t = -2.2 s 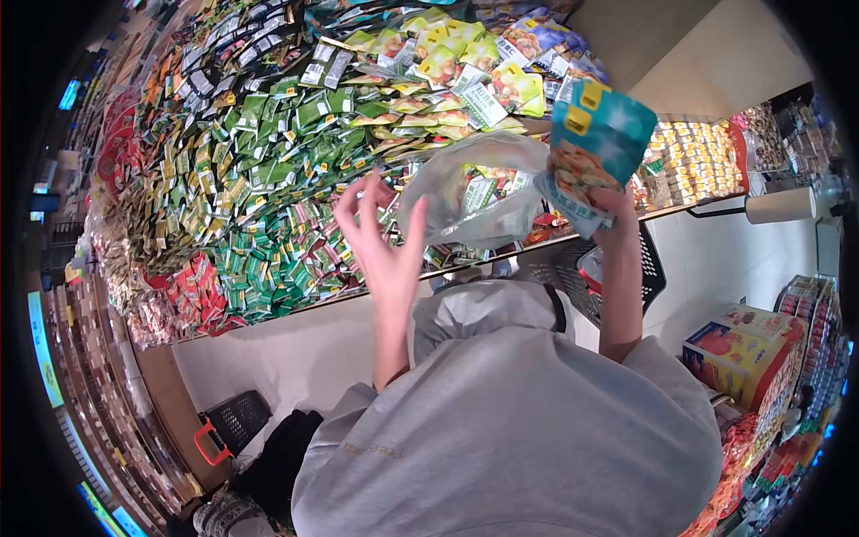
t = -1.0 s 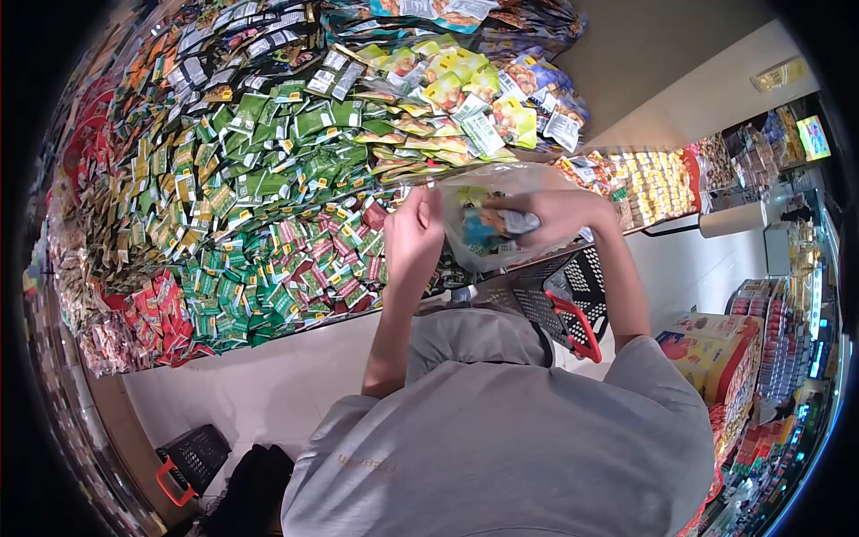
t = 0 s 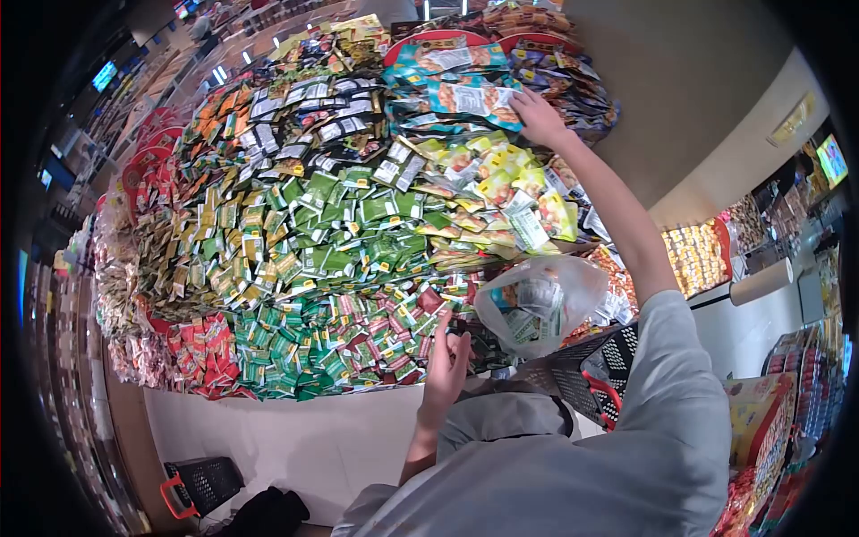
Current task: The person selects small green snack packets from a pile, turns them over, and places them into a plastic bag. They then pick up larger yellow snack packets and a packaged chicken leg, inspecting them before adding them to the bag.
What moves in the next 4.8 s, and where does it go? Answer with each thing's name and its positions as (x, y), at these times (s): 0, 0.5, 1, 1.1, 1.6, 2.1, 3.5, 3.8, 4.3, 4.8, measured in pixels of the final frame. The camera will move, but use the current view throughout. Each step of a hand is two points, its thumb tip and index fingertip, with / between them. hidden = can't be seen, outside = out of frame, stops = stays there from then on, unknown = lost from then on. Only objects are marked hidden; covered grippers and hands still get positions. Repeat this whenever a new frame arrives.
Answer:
clear plastic bag: (540, 303) (540, 303) (540, 303) (540, 303) (540, 303) (540, 303) (540, 303) (540, 303) (541, 320) (542, 323)
teal snack packet: (476, 102) (469, 70) (477, 79) (483, 84) (608, 298) (662, 325) (602, 360) (593, 362) (568, 300) (528, 319)
teal snack packet: hidden hidden hidden (477, 91) (588, 300) (599, 340) (582, 386) (589, 368) (567, 304) (525, 330)
left hand: (465, 338)/(452, 312) (449, 333)/(445, 315) (458, 340)/(455, 324) (461, 343)/(458, 325) (591, 367)/(579, 322) (610, 358)/(595, 331) (578, 382)/(583, 370) (586, 373)/(577, 355) (505, 322)/(476, 311) (496, 337)/(488, 313)
right hand: (522, 123)/(510, 100) (495, 119)/(479, 85) (506, 108)/(496, 84) (506, 99)/(505, 78) (603, 330)/(606, 291) (667, 344)/(658, 324) (623, 351)/(610, 335) (612, 367)/(602, 341) (584, 317)/(579, 280) (549, 290)/(528, 273)

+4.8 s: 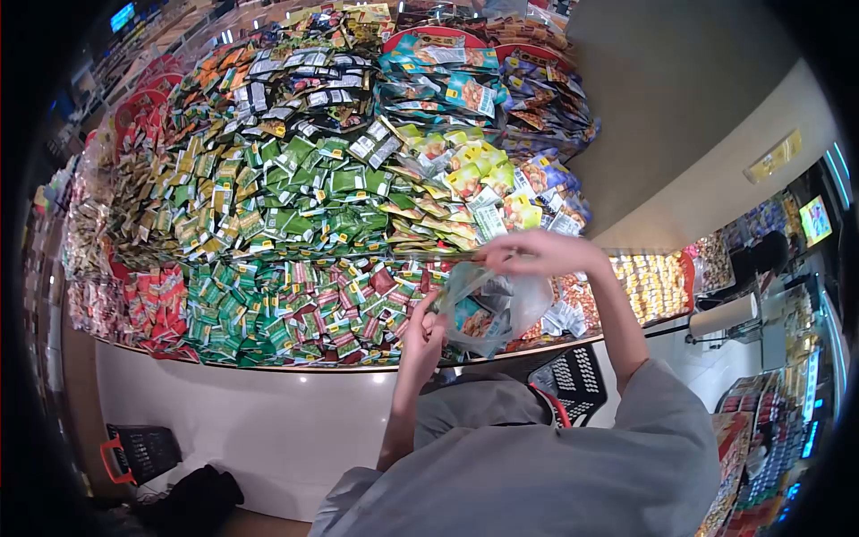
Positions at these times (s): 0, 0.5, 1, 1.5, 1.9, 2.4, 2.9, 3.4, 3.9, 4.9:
clear plastic bag: (490, 306) (478, 293) (473, 292) (477, 303) (477, 303) (496, 319) (510, 298) (510, 298) (510, 298) (500, 302)
teal snack packet: (432, 91) (415, 84) (412, 58) (427, 278) (434, 326) (437, 337) (476, 333) (469, 334) (451, 355) (516, 313)
left hand: (443, 318)/(438, 294) (451, 316)/(433, 287) (434, 318)/(421, 294) (412, 300)/(409, 276) (420, 316)/(424, 303) (420, 338)/(418, 326) (449, 357)/(475, 339) (466, 368)/(451, 323) (439, 357)/(439, 333) (450, 320)/(439, 290)
right hand: (500, 270)/(481, 253) (409, 100)/(408, 81) (418, 71)/(428, 68) (469, 257)/(457, 254) (459, 322)/(465, 314) (502, 294)/(506, 296) (487, 324)/(474, 314) (472, 344)/(468, 311) (469, 359)/(466, 315) (535, 287)/(555, 255)

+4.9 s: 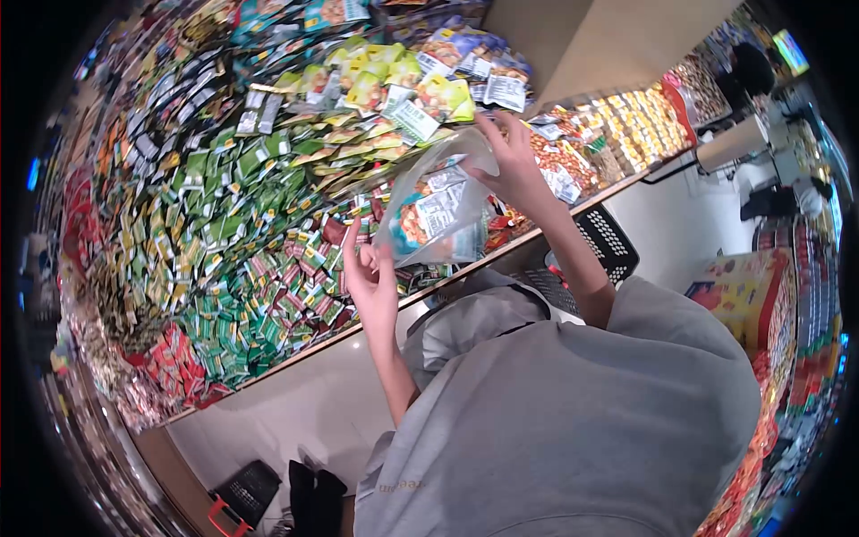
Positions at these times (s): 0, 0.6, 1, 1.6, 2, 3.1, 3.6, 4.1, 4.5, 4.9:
clear plastic bag: (435, 201) (449, 184) (456, 189) (495, 198) (505, 198) (406, 405) (272, 467) (168, 462) (123, 424) (148, 384)
teal snack packet: (432, 211) (443, 186) (456, 195) (479, 203) (496, 202) (391, 434) (269, 480) (168, 457) (118, 421) (135, 398)
left hand: (385, 246)/(360, 220) (377, 220)/(375, 203) (380, 226)/(378, 211) (410, 219)/(388, 220) (426, 220)/(426, 211) (348, 455)/(371, 450) (294, 504)/(285, 490) (187, 500)/(191, 480) (126, 457)/(132, 437) (139, 417)/(140, 402)
right hand: (477, 166)/(480, 120) (522, 136)/(516, 114) (521, 154)/(510, 140) (554, 197)/(543, 175) (553, 199)/(539, 200) (422, 359)/(423, 370) (240, 451)/(247, 454) (134, 431)/(146, 437) (97, 384)/(102, 390) (118, 365)/(125, 365)

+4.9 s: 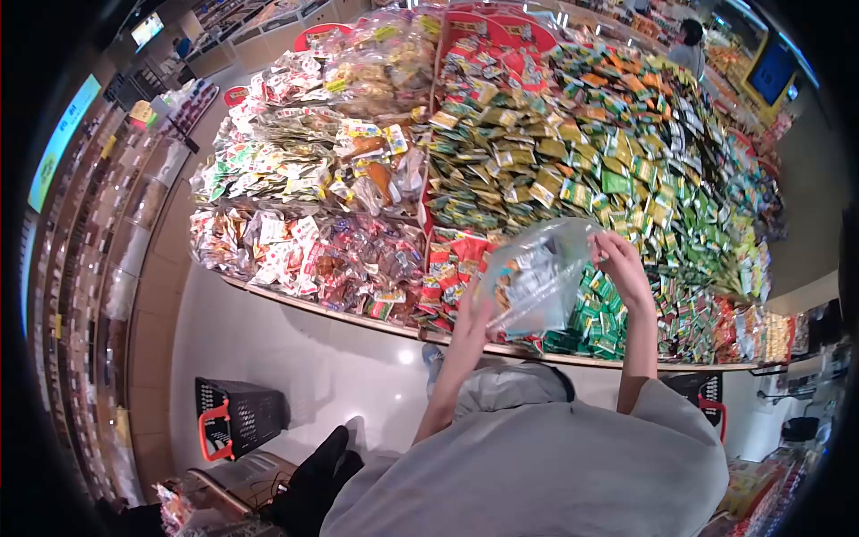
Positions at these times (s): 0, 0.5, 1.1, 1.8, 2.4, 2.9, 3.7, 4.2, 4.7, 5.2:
packaged chicken leg: (369, 144) (369, 144) (360, 146) (356, 162) (471, 283) (545, 303) (575, 330) (602, 315) (526, 284) (520, 273)
left hand: (485, 302)/(481, 282) (452, 301)/(462, 279) (396, 286)/(408, 281) (347, 241)/(371, 239) (432, 294)/(449, 276) (519, 336)/(525, 317) (547, 352)/(564, 355) (518, 359)/(516, 328) (483, 273)/(479, 269) (478, 264)/(484, 261)
right hand: (601, 236)/(591, 243) (448, 185)/(451, 172) (376, 156)/(368, 136) (361, 181)/(362, 149) (500, 263)/(516, 225) (591, 278)/(576, 267) (609, 322)/(593, 319) (603, 327)/(624, 292) (538, 288)/(531, 261) (532, 265)/(533, 245)

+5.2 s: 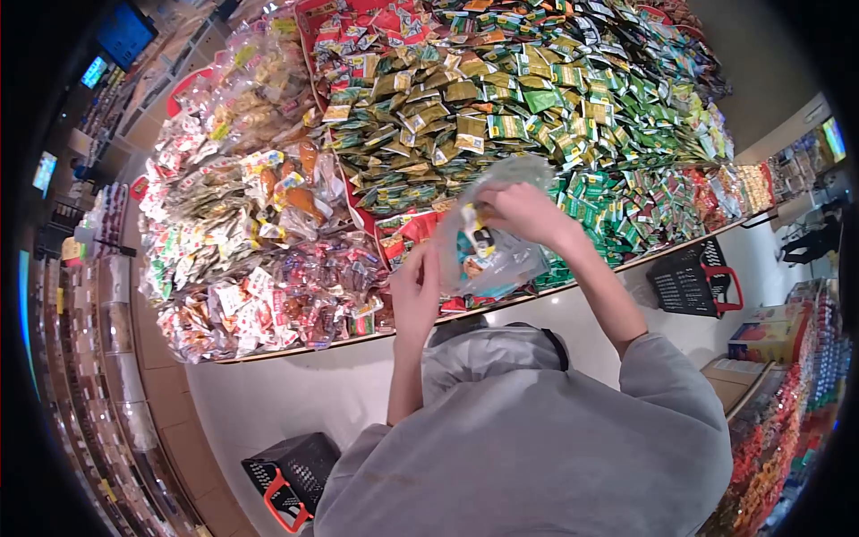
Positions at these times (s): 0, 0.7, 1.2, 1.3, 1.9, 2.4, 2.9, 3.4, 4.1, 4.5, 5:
clear plastic bag: (491, 231) (493, 221) (483, 226) (484, 226) (488, 225) (482, 223) (472, 220) stops
bunch of small green and gold snack packets: hidden (424, 63) (424, 63) (387, 76) (385, 65) (433, 29) (567, 198) (615, 217) (608, 225) (616, 236) (604, 235)
left hand: (433, 252)/(438, 244) (438, 255)/(429, 233) (433, 272)/(424, 241) (433, 272)/(424, 242) (426, 276)/(414, 241) (439, 285)/(425, 246) (542, 232)/(522, 187) (573, 227)/(570, 208) (591, 248)/(567, 223) (597, 248)/(587, 218) (613, 254)/(589, 227)
right hand: (489, 224)/(482, 202) (430, 86)/(420, 54) (403, 95)/(376, 60) (404, 97)/(377, 65) (384, 75)/(383, 50) (426, 31)/(444, 32) (558, 194)/(554, 177) (619, 221)/(614, 195) (615, 233)/(601, 214) (634, 224)/(613, 220) (619, 254)/(617, 213)

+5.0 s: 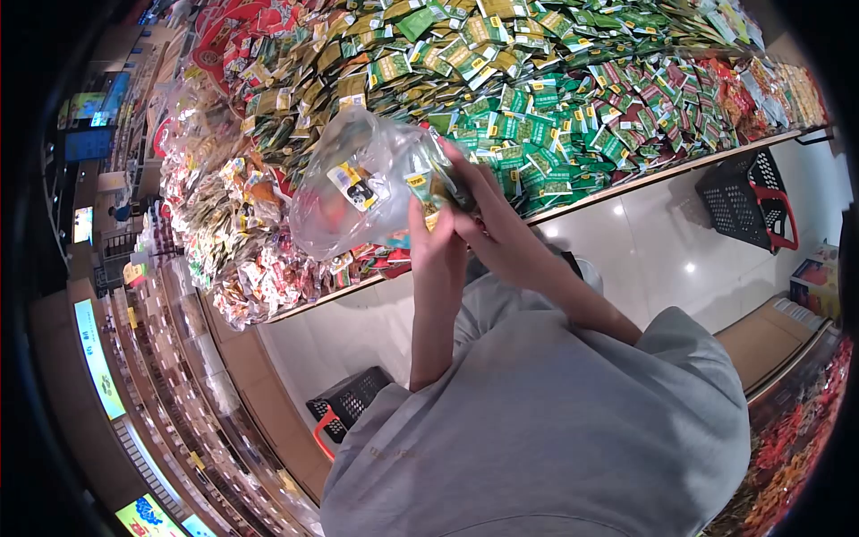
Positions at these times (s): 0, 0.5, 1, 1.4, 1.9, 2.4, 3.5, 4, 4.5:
bunch of small green and gold snack packets: (438, 185) (429, 188) (380, 169) (342, 196) (334, 189) stops
bunch of small green and gold snack packets: hidden hidden hidden (294, 63) (294, 63) (290, 54) (368, 172) (372, 158) (373, 159)
left hand: (446, 211)/(432, 174) (416, 214)/(392, 181) (338, 253)/(293, 230) (289, 221)/(302, 206) (293, 214)/(297, 196) (291, 234)/(283, 217) (306, 177)/(328, 152) (330, 176)/(341, 160) (366, 193)/(344, 163)
right hand: (460, 209)/(453, 150) (433, 207)/(439, 168) (352, 211)/(352, 160) (366, 209)/(311, 188) (307, 75)/(282, 58) (291, 59)/(284, 43) (380, 136)/(373, 147) (376, 150)/(398, 111) (370, 142)/(389, 107)

